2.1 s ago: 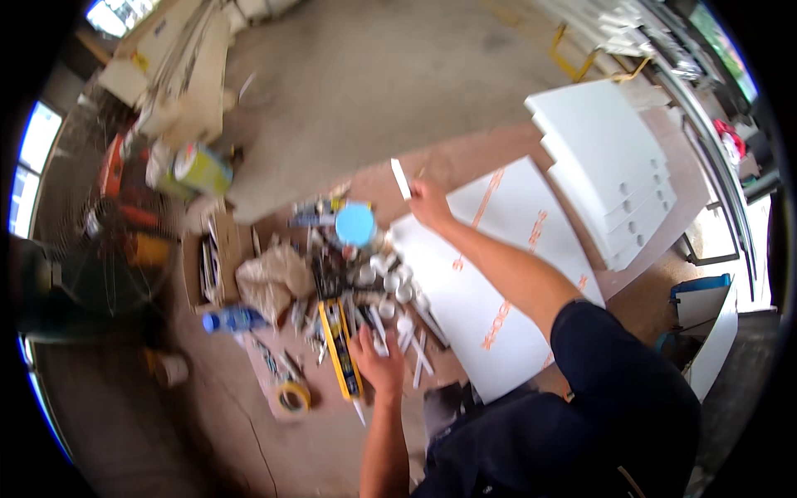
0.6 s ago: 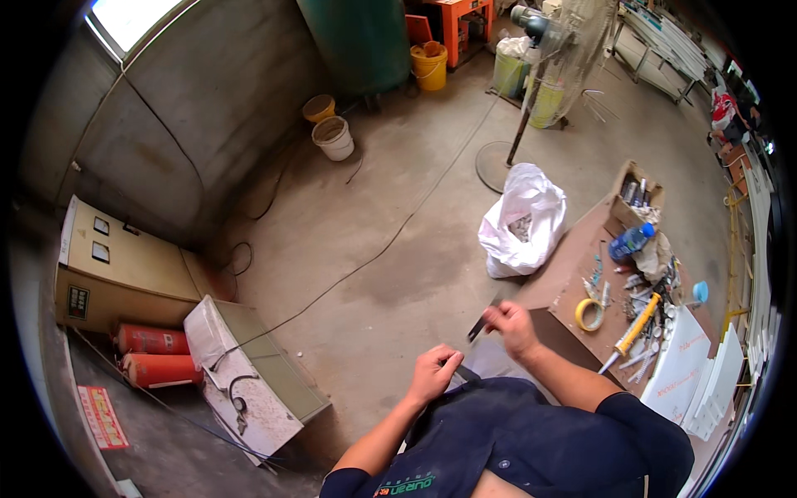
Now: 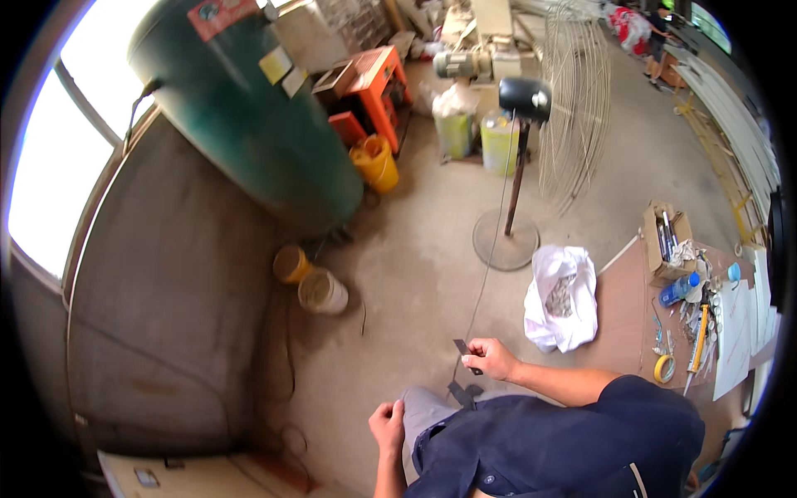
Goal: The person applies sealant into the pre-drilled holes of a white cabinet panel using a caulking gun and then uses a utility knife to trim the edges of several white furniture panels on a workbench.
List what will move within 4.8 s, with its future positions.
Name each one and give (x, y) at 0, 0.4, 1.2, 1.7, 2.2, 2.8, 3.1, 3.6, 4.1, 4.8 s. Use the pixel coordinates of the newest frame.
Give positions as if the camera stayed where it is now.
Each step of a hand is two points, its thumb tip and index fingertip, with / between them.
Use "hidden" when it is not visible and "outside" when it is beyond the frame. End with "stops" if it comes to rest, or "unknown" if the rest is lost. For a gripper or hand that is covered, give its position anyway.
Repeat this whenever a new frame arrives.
small flat metal trimming blade: (466, 352) (424, 299) (406, 186) (464, 114) (568, 148) (589, 161) (604, 160) (602, 181) (604, 177) (661, 198)
left hand: (399, 401)/(401, 409) (386, 322)/(386, 327) (389, 175)/(384, 182) (460, 108)/(456, 108) (510, 70)/(508, 73) (550, 69)/(549, 70) (560, 94)/(560, 95) (551, 85)/(549, 84) (576, 103)/(574, 103) unknown
right hand: (463, 359)/(467, 362) (419, 306)/(424, 312) (404, 188)/(409, 192) (465, 117)/(467, 121) (561, 144)/(559, 147) (584, 158)/(582, 163) (601, 161)/(598, 161) (598, 180)/(597, 180) (603, 174)/(599, 177) (661, 195)/(658, 195)

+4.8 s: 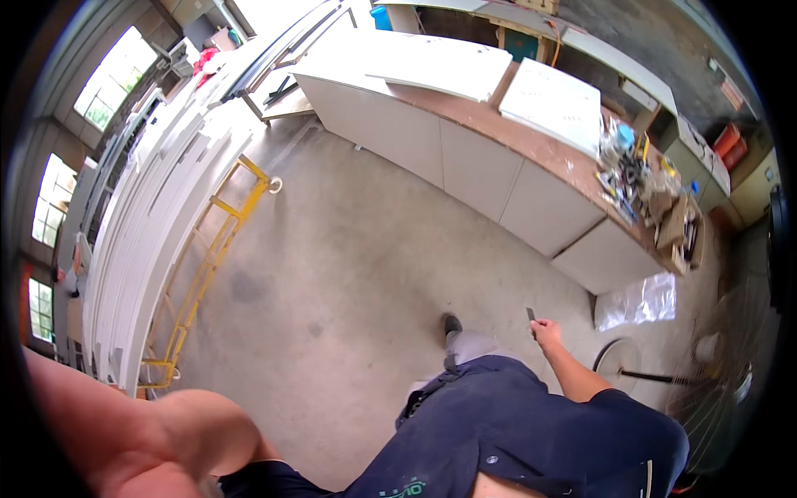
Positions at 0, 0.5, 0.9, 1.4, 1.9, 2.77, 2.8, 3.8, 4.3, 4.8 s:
small flat metal trimming blade: (532, 317) (484, 182) (435, 88) (417, 50) (389, 66) (380, 77) (375, 81) (412, 93) (497, 125) (491, 89)
right hand: (528, 321)/(528, 325) (459, 137)/(461, 144) (436, 82)/(438, 82) (419, 50)/(419, 50) (397, 66)/(395, 63) (379, 81)/(377, 79) (375, 84)/(374, 83) (411, 96)/(410, 95) (494, 127)/(494, 127) (498, 91)/(498, 89)

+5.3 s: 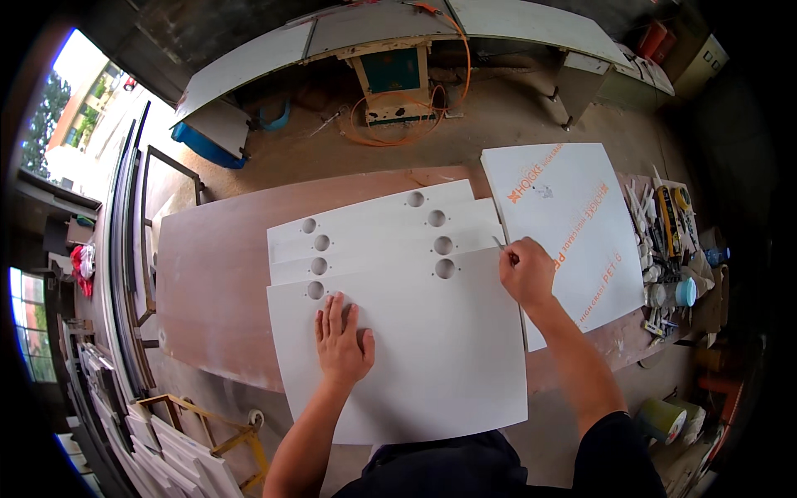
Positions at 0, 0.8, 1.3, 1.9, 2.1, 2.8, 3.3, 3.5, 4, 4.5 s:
small flat metal trimming blade: (501, 245) (450, 255) (415, 257) (329, 276) (300, 284) (293, 296) (296, 309) (293, 298) (421, 355) (543, 390)
left hand: (366, 332)/(353, 309) (308, 372)/(296, 351) (316, 405)/(315, 389) (326, 416)/(332, 407) (330, 417)/(335, 408) (334, 426)/(336, 412) (325, 428)/(329, 411) (319, 422)/(322, 408) (306, 415)/(310, 409) (316, 421)/(324, 414)
right hand: (507, 249)/(508, 255) (451, 260)/(449, 266) (412, 268)/(410, 274) (325, 283)/(324, 292) (311, 285)/(311, 295) (303, 289)/(304, 292) (302, 306)/(303, 310) (301, 302)/(301, 306) (330, 450)/(331, 451) (539, 399)/(542, 399)

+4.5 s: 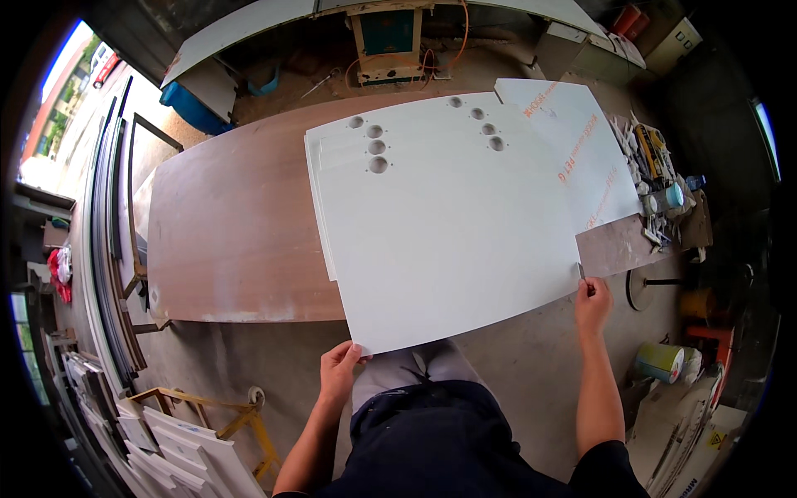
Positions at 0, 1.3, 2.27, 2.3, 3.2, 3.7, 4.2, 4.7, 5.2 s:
small flat metal trimming blade: (582, 274) (544, 329) (572, 286) (577, 287) (577, 286) (561, 296) (561, 313) (482, 312) (387, 305)
white cabinet panel with two hinge holes and printed film on one face: (455, 230) (455, 230) (455, 230) (455, 230) (455, 230) (455, 230) (455, 230) (397, 214) (258, 272)
left hand: (360, 348)/(365, 341) (388, 328)/(400, 296) (386, 335)/(394, 303) (385, 336)/(393, 303) (378, 340)/(387, 304) (379, 340)/(389, 304) (386, 343)/(393, 312) (316, 289)/(320, 269) (200, 337)/(212, 346)
right hand: (580, 283)/(582, 283) (534, 327)/(533, 329) (571, 292)/(574, 295) (574, 292)/(576, 294) (575, 291)/(576, 294) (569, 297)/(572, 300) (557, 315)/(557, 316) (456, 314)/(448, 323) (343, 315)/(340, 316)

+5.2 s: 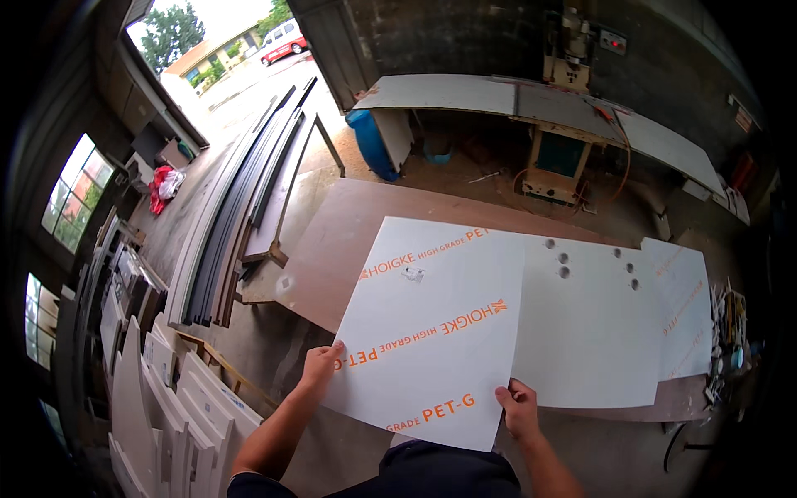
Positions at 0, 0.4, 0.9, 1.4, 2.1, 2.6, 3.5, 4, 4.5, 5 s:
small flat metal trimming blade: (515, 393) (461, 363) (485, 413) (563, 294) (513, 347) (525, 375) (484, 400) (563, 399) (659, 407) (646, 384)
white cabinet panel with two hinge holes and printed film on one face: (430, 324) (396, 310) (395, 298) stops
left hand: (341, 346)/(346, 360) (330, 324)/(331, 338) (470, 375)/(477, 349) (400, 347)/(388, 324) (443, 434)/(433, 419) (422, 423)/(417, 410) (412, 414)/(411, 404) (434, 390)/(437, 381) (530, 345)/(536, 329) (577, 324)/(576, 305)
right hand: (497, 386)/(492, 386) (446, 366)/(447, 370) (481, 413)/(481, 408) (565, 298)/(566, 296) (524, 352)/(522, 349) (526, 387)/(526, 387) (488, 407)/(488, 409) (561, 406)/(562, 408) (655, 412)/(655, 412) (652, 385)/(652, 382)

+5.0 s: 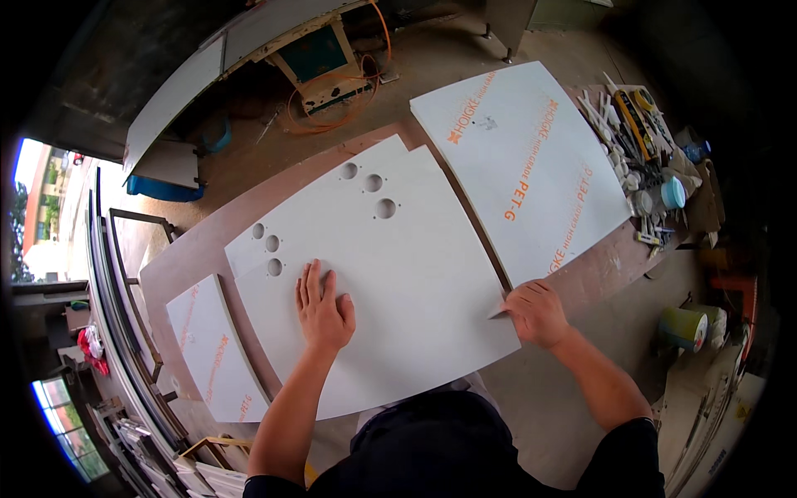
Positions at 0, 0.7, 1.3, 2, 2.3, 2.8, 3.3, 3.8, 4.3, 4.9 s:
small flat metal trimming blade: (499, 312) (456, 203) (445, 176) (286, 249) (283, 247) (263, 259) (261, 277) (355, 313) (462, 344) (501, 303)
left hand: (342, 298)/(330, 275) (346, 307)/(335, 286) (355, 302)/(342, 279) (319, 396)/(305, 376) (305, 408)/(290, 392) (296, 410)/(282, 396) (298, 412)/(284, 400) (286, 407)/(272, 394) (334, 409)/(323, 389) (350, 392)/(351, 368)
right hand: (513, 307)/(507, 308) (463, 198)/(459, 200) (449, 183)/(449, 184) (286, 257)/(288, 260) (285, 257)/(285, 261) (268, 268)/(268, 269) (266, 272)/(264, 274) (339, 422)/(333, 423) (472, 354)/(472, 358) (507, 305)/(507, 305)

